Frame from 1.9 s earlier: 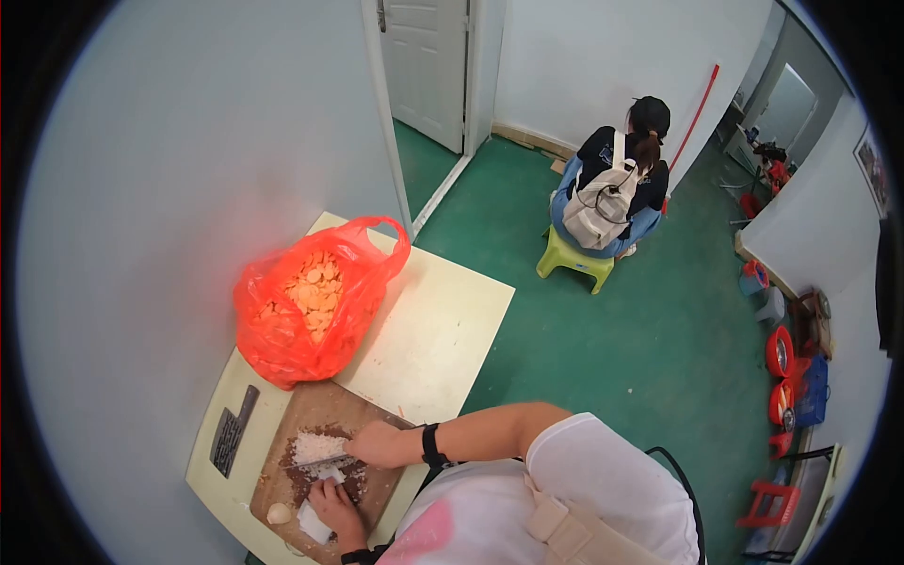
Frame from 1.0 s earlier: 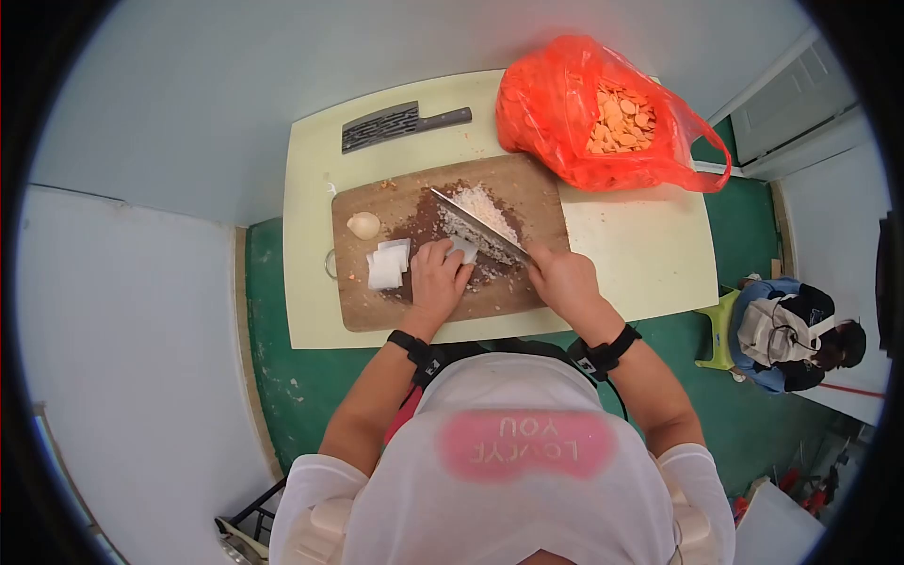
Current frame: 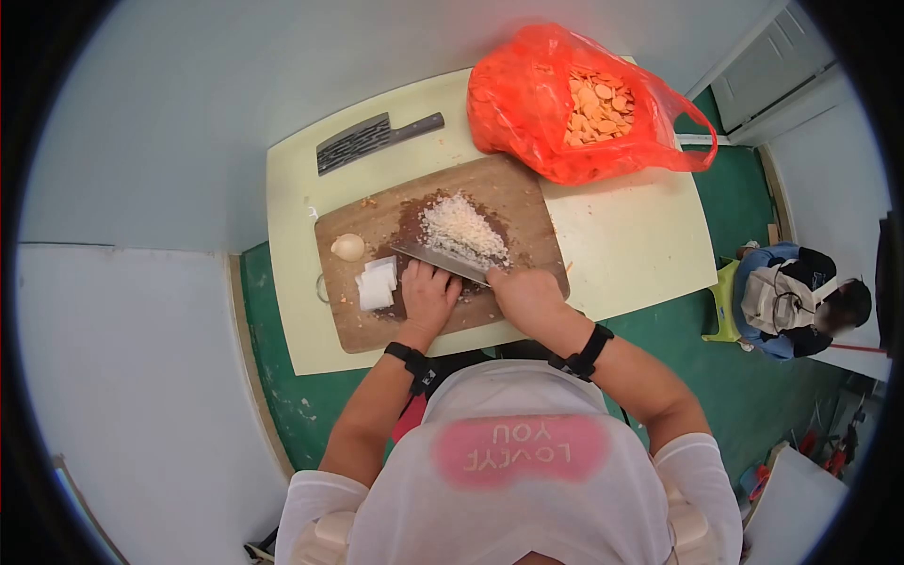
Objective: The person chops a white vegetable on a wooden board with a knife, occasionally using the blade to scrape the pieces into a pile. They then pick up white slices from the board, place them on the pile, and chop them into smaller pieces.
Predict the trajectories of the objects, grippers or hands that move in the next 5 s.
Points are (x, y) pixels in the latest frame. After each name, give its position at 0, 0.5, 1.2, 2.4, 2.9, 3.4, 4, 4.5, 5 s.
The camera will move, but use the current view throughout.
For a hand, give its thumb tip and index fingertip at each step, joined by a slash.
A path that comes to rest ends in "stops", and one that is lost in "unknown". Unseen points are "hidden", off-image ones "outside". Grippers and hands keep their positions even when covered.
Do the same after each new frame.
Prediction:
right hand: (506, 291)/(505, 286) (501, 291)/(500, 285) (487, 286)/(487, 279) (482, 285)/(481, 278) (487, 284)/(488, 281) (486, 279)/(486, 275) (489, 280)/(487, 276) (487, 279)/(486, 276) (481, 281)/(478, 276)

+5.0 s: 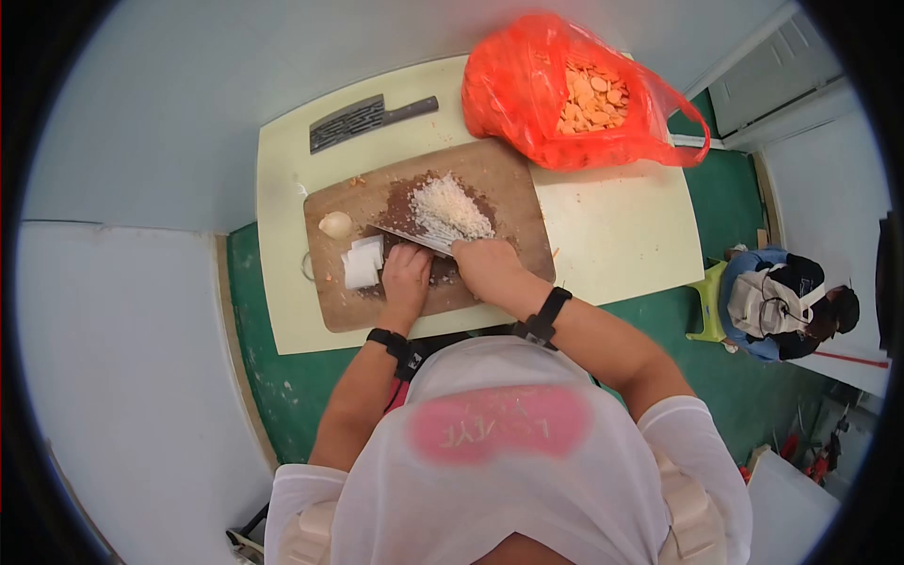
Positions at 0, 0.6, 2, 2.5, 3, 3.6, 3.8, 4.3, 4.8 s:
steel kitchen knife: (420, 240) (420, 240) (424, 220) (469, 210) (468, 221) (434, 215) (420, 211) stops
white vegetable slices cut into bits: (427, 244) (429, 246) (433, 244) (446, 240) (450, 242) (433, 235) (422, 228) stops
left hand: (430, 258)/(429, 252) (429, 260)/(427, 255) (420, 262)/(417, 256) (431, 259)/(444, 232) (433, 256)/(443, 240) (433, 253)/(425, 235) stops
right hand: (467, 262)/(465, 257) (469, 264)/(468, 263) (476, 254)/(480, 249) (514, 252)/(519, 246) (512, 265)/(517, 260) (474, 261)/(480, 257) (460, 254)/(466, 249) stops

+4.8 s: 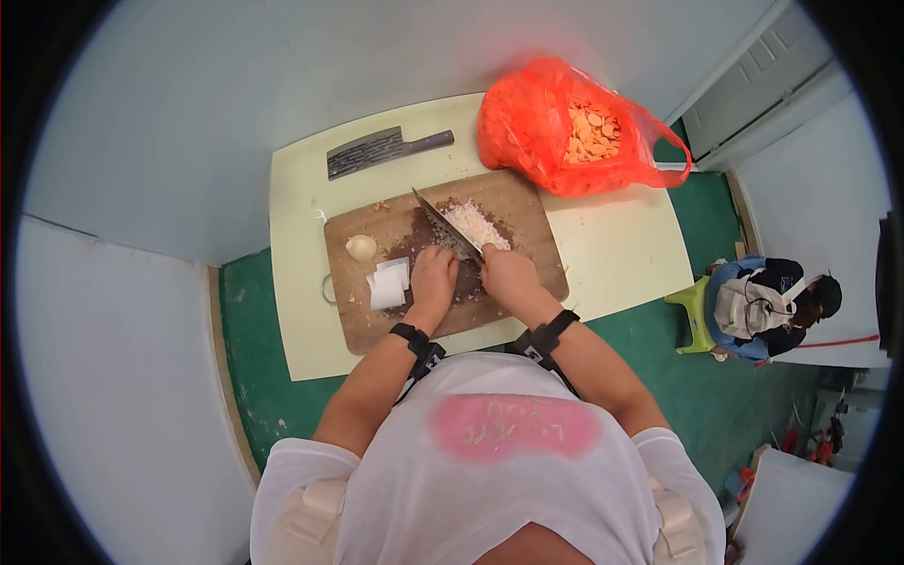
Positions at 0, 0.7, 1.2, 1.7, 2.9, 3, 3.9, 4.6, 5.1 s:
right hand: (488, 264)/(491, 261) (483, 266)/(486, 261) (482, 266)/(486, 260) (480, 271)/(487, 263) (477, 268)/(485, 264) (476, 268)/(484, 264) (470, 265)/(476, 258) (470, 268)/(477, 260) (478, 262)/(485, 256)

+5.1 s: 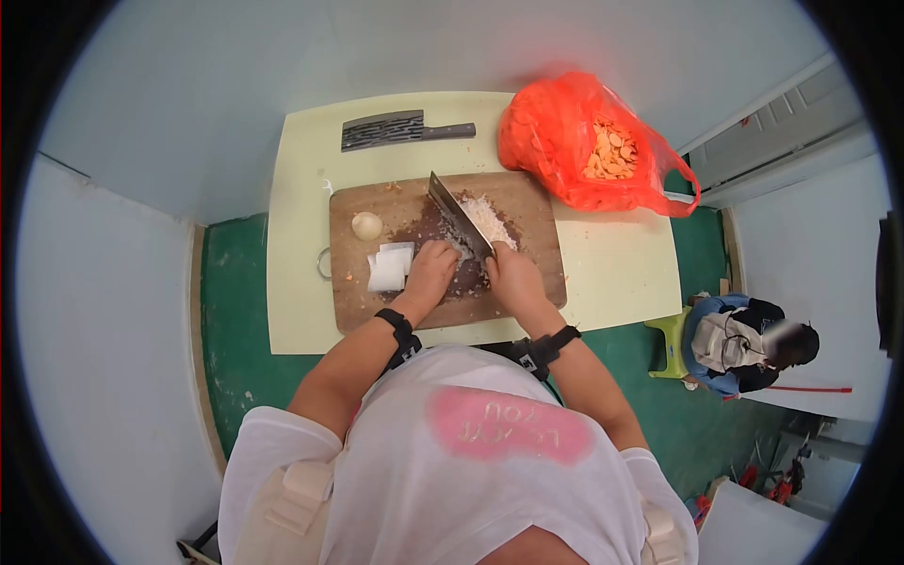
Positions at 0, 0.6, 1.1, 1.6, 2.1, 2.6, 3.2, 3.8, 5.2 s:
steel kitchen knife: (462, 219) (451, 221) (449, 224) (452, 224) (449, 224) (445, 228) stops
white vegetable slices cut into bits: (458, 247) (453, 245) (450, 245) (451, 251) (446, 247) (445, 246) (445, 250) stops
left hand: (454, 263)/(458, 256) (455, 264)/(455, 259) (455, 263)/(452, 258) (454, 266)/(453, 260) (454, 264)/(454, 259) (453, 265)/(453, 260) (448, 270)/(450, 263) (451, 272)/(452, 267) (439, 268)/(439, 259)
right hand: (489, 258)/(496, 254) (480, 265)/(488, 260) (479, 265)/(487, 262) (479, 267)/(487, 264) (478, 265)/(486, 263) (478, 272)/(482, 268) (476, 272)/(484, 267) stops

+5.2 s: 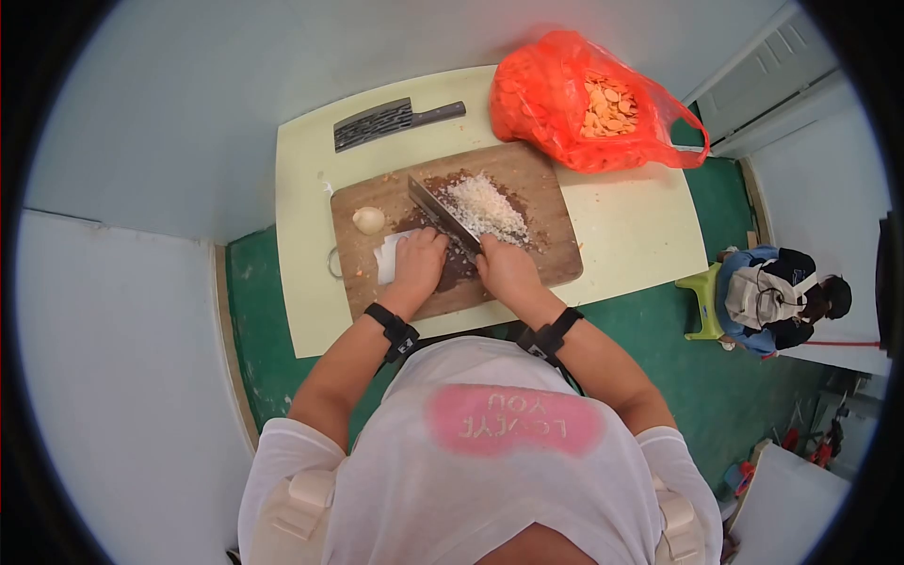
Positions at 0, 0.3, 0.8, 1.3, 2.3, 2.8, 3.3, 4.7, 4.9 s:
steel kitchen knife: (445, 216) (465, 199) (461, 205) (456, 209) (470, 209) (472, 210) (468, 208) (493, 208) (478, 203)
white vegetable slices cut into bits: (442, 236) (461, 226) (459, 224) (454, 226) (463, 229) (458, 224) (456, 223) (457, 222) (467, 224)
left hand: (444, 252)/(443, 242) (462, 241)/(459, 236) (461, 237)/(457, 235) (458, 242)/(455, 236) (465, 246)/(460, 234) (467, 239)/(462, 236) (463, 244)/(463, 237) (463, 240)/(457, 242) (469, 244)/(465, 241)
right hand: (480, 258)/(487, 251) (500, 241)/(506, 236) (498, 244)/(503, 241) (493, 247)/(497, 244) (497, 250)/(502, 247) (497, 249)/(497, 248) (496, 252)/(497, 252) (508, 245)/(507, 242) (508, 246)/(507, 239)

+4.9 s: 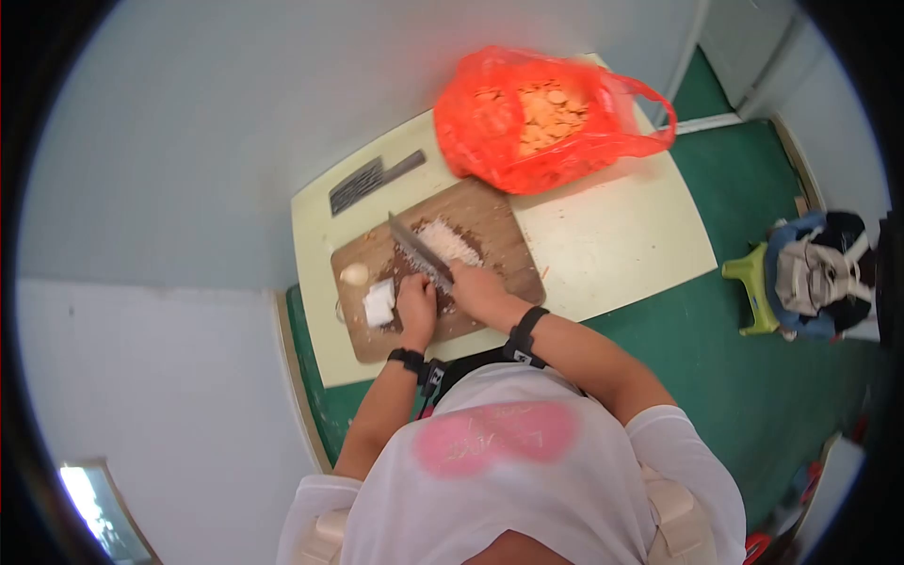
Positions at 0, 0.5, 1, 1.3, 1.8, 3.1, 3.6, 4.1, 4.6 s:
steel kitchen knife: (421, 251) (405, 256) (399, 265) (393, 264) (403, 264) stops
left hand: (430, 286)/(427, 284) (429, 284)/(426, 284) (428, 286)/(425, 284) (429, 281)/(426, 279) (429, 281)/(426, 280) (423, 288)/(421, 284) (420, 297)/(418, 292) (407, 313)/(407, 310) (406, 318)/(406, 315)
right hand: (455, 285)/(457, 277) (452, 277)/(450, 269) (443, 281)/(441, 274) (439, 279)/(437, 271) (448, 283)/(443, 272) stops

